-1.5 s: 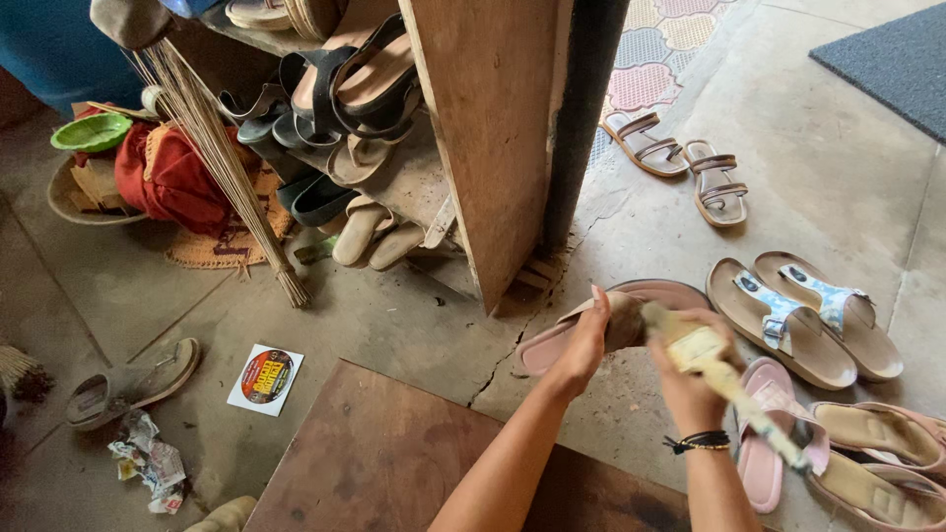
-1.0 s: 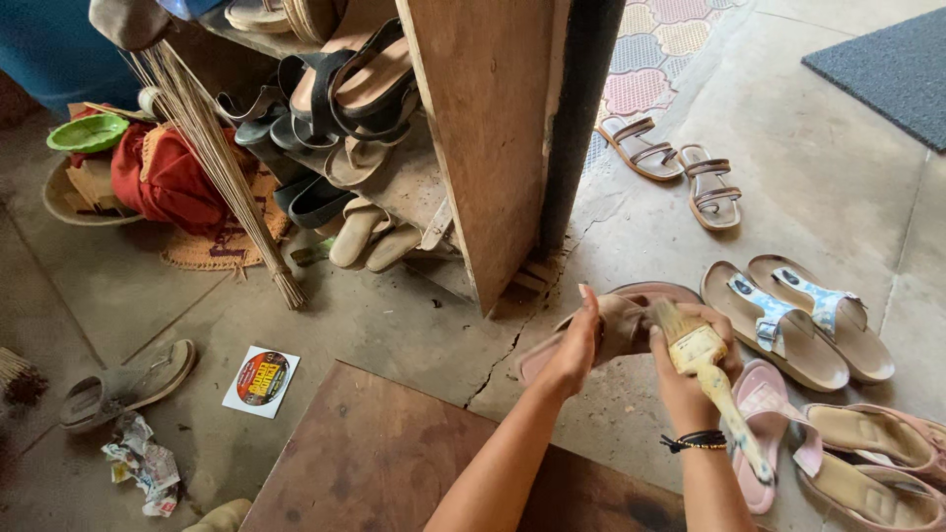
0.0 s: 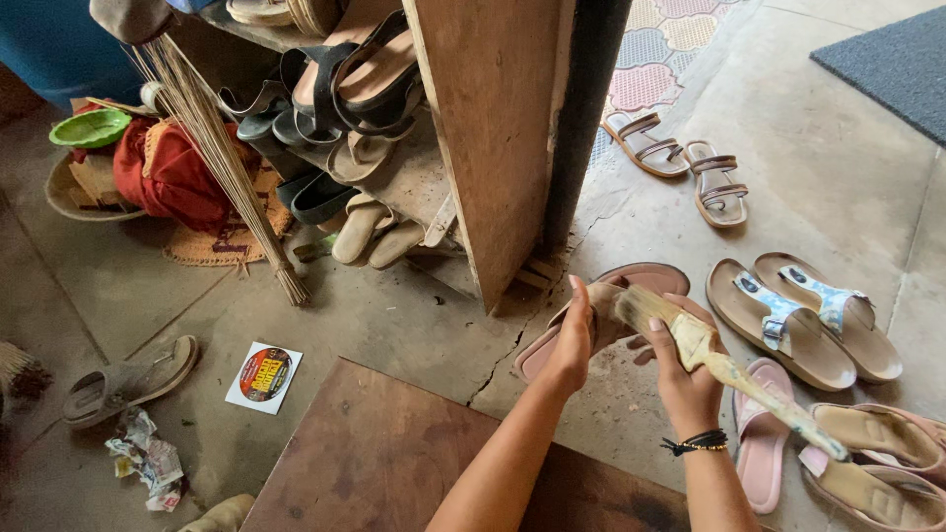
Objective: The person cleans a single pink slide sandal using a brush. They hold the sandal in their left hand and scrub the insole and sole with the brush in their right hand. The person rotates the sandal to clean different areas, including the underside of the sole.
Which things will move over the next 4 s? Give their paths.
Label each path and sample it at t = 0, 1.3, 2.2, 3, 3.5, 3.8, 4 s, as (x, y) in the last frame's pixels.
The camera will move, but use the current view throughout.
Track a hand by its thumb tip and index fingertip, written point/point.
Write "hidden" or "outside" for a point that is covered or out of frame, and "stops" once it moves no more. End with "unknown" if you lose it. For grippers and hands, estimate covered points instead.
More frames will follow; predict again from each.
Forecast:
pink slide sandal with dark sole: (603, 313) (598, 296) (602, 303) (584, 299) (581, 300) (580, 299) (593, 289)
cream-handled paintbrush: (715, 364) (704, 369) (706, 371) (693, 360) (695, 355) (694, 347) (694, 356)
left hand: (570, 280)/(622, 279) (573, 286)/(617, 269) (577, 284)/(623, 270) (492, 280)/(584, 257) (482, 284)/(573, 257) (489, 286)/(564, 258) (514, 273)/(597, 264)
right hand: (654, 324)/(667, 302) (644, 333)/(654, 310) (639, 331)/(642, 313) (633, 343)/(626, 323) (632, 344)/(624, 328) (635, 348)/(630, 335) (631, 340)/(631, 320)

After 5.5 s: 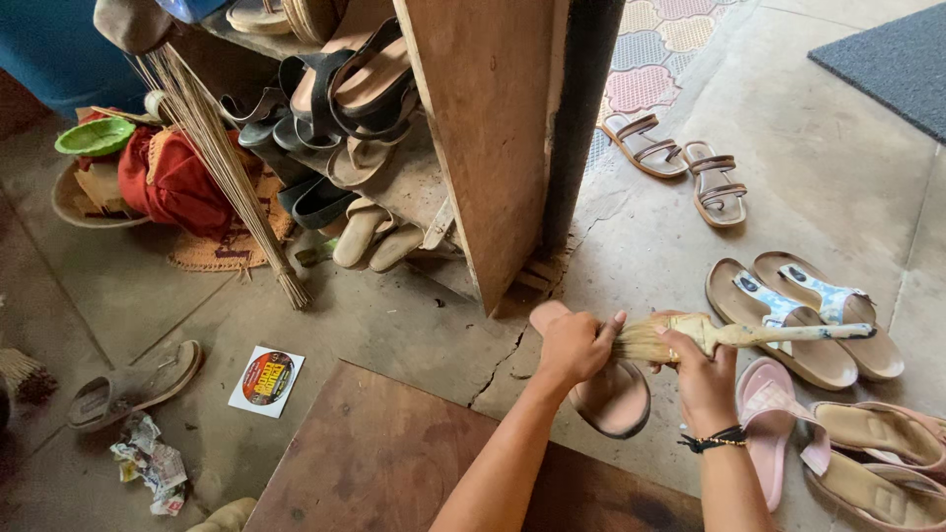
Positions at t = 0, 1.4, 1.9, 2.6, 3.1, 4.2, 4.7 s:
pink slide sandal with dark sole: (600, 377) (612, 368) (598, 340) (568, 330) (576, 329) (582, 348) (567, 342)
cream-handled paintbrush: (724, 337) (742, 338) (775, 352) (702, 342) (701, 339) (707, 347) (696, 355)
left hand: (624, 314)/(594, 349) (617, 302)/(622, 330) (574, 284)/(594, 305) (527, 286)/(542, 304) (531, 288)/(547, 302) (545, 286)/(558, 317) (528, 287)/(537, 321)
right hand: (664, 331)/(664, 320) (700, 329)/(691, 322) (734, 317)/(746, 313) (655, 337)/(652, 316) (666, 327)/(660, 305) (662, 331)/(656, 312) (655, 360)/(646, 337)

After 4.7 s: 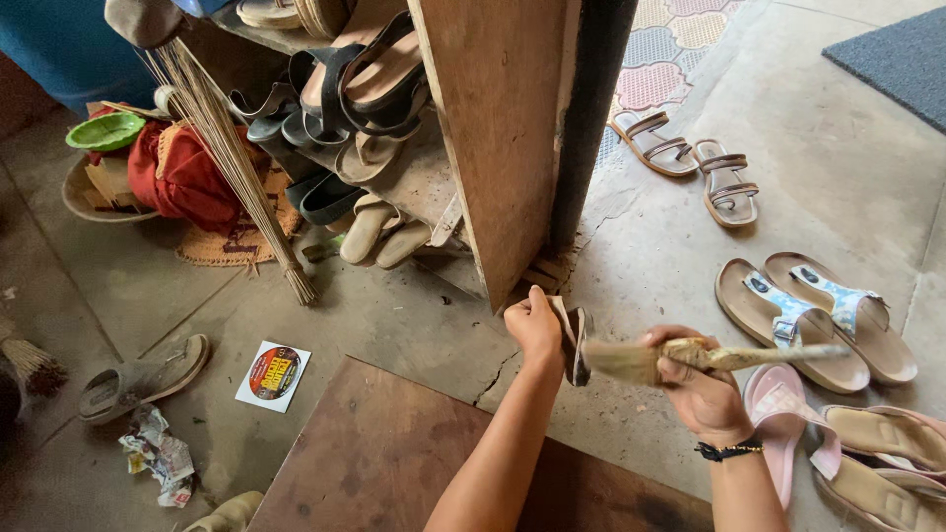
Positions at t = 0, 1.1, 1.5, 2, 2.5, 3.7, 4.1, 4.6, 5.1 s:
pink slide sandal with dark sole: (573, 343) (584, 313) (575, 308) (575, 304) (574, 302) (582, 326) (586, 314) (613, 336) (613, 341)
cream-handled paintbrush: (707, 358) (707, 367) (688, 366) (687, 349) (710, 346) (737, 336) (716, 352) (743, 347) (744, 351)
left hand: (534, 287)/(543, 321) (564, 282)/(568, 291) (543, 272)/(567, 282) (539, 268)/(573, 279) (534, 272)/(575, 278) (602, 292)/(582, 311) (547, 270)/(578, 281) (608, 288)/(591, 311) (626, 326)/(610, 334)
right hand: (664, 362)/(655, 339) (662, 328)/(673, 302) (628, 336)/(627, 315) (630, 341)/(624, 329) (662, 324)/(656, 315) (737, 316)/(721, 300) (663, 329)/(658, 312) (740, 316)/(705, 303) (728, 314)/(721, 300)

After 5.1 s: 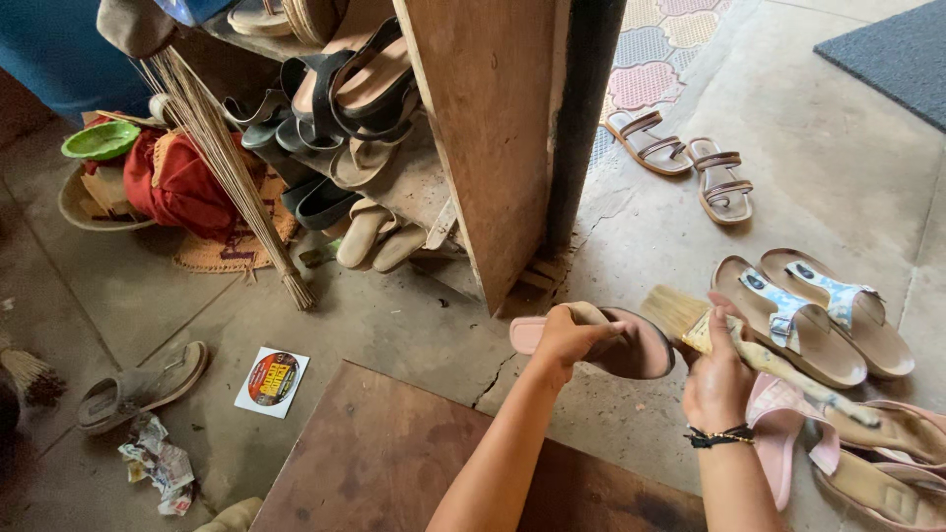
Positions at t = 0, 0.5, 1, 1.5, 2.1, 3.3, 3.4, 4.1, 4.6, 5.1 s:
pink slide sandal with dark sole: (609, 340) (603, 330) (619, 334) (611, 341) (604, 345) (594, 348) (592, 348) (596, 340) (589, 342) (587, 344)
cream-handled paintbrush: (739, 347) (709, 349) (707, 350) (709, 353) (705, 340) (731, 348) (726, 345) (732, 342) (722, 342) (714, 349)
left hand: (622, 325)/(606, 332) (614, 304)/(600, 312) (604, 331)/(583, 283) (636, 339)/(628, 324) (599, 298)/(607, 310) (599, 299)/(595, 326) (596, 297)/(590, 324) (599, 294)/(589, 324) (594, 291)/(588, 322) (591, 295)/(591, 323)
right hand: (723, 311)/(716, 297) (649, 323)/(652, 315) (655, 327)/(677, 320) (647, 324)/(669, 318) (691, 320)/(676, 304) (689, 316)/(689, 302) (691, 318)/(691, 299) (696, 326)/(699, 304) (663, 343)/(671, 311) (660, 363)/(662, 327)

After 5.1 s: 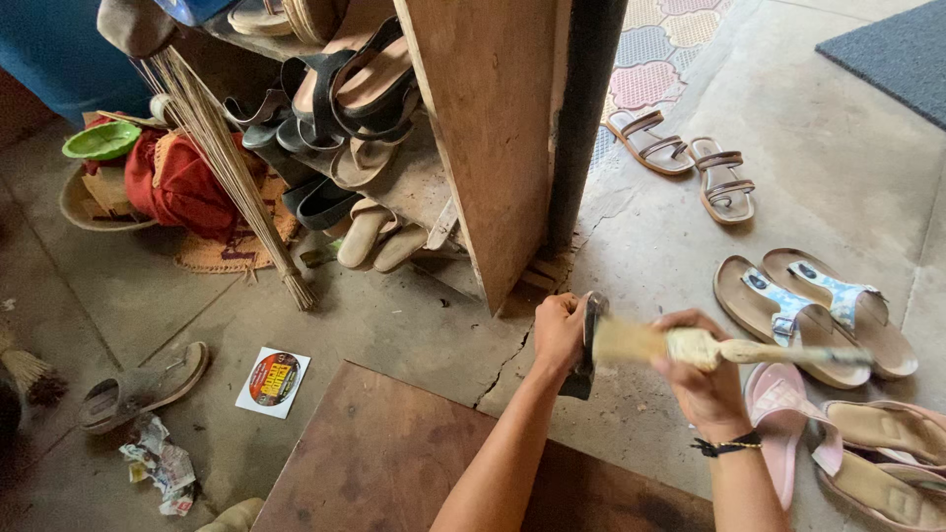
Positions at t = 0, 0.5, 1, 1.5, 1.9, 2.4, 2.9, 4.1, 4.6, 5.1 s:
cream-handled paintbrush: (717, 350) (728, 347) (721, 344) (733, 343) (716, 347) (729, 344) (736, 348) (722, 350) (744, 351) (685, 358)
right hand: (663, 364)/(664, 328) (674, 349)/(685, 314) (662, 346)/(675, 317) (666, 329)/(692, 313) (657, 352)/(667, 320) (662, 340)/(677, 314) (666, 329)/(698, 311) (658, 350)/(673, 319) (674, 326)/(705, 310) (637, 393)/(628, 353)

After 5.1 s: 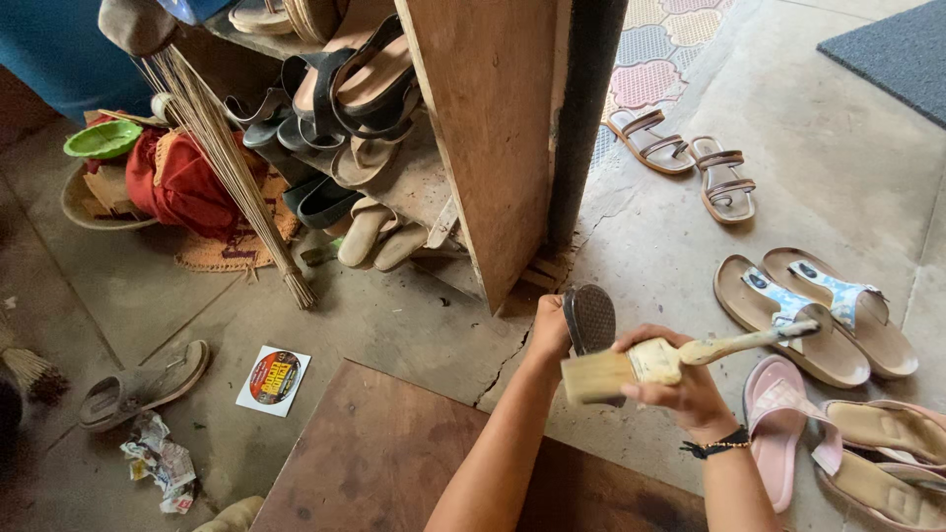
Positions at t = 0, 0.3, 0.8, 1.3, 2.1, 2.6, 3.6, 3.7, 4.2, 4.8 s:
cream-handled paintbrush: (683, 356) (729, 346) (714, 345) (702, 346) (733, 346) (699, 349) (701, 350) (696, 351) (720, 342) (721, 344)
left hand: (591, 295)/(593, 315) (590, 298)/(588, 319) (591, 297)/(592, 316) (592, 301)/(593, 315) (586, 295)/(598, 306) (580, 293)/(590, 300) (581, 294)/(590, 302) (575, 291)/(583, 297) (583, 294)/(593, 302) (580, 295)/(593, 298)
right hand: (635, 391)/(626, 350) (657, 336)/(686, 310) (651, 359)/(655, 325) (649, 360)/(652, 327) (660, 327)/(694, 308) (642, 370)/(643, 335) (638, 356)/(650, 323) (635, 377)/(635, 339) (655, 336)/(681, 311) (655, 329)/(687, 308)

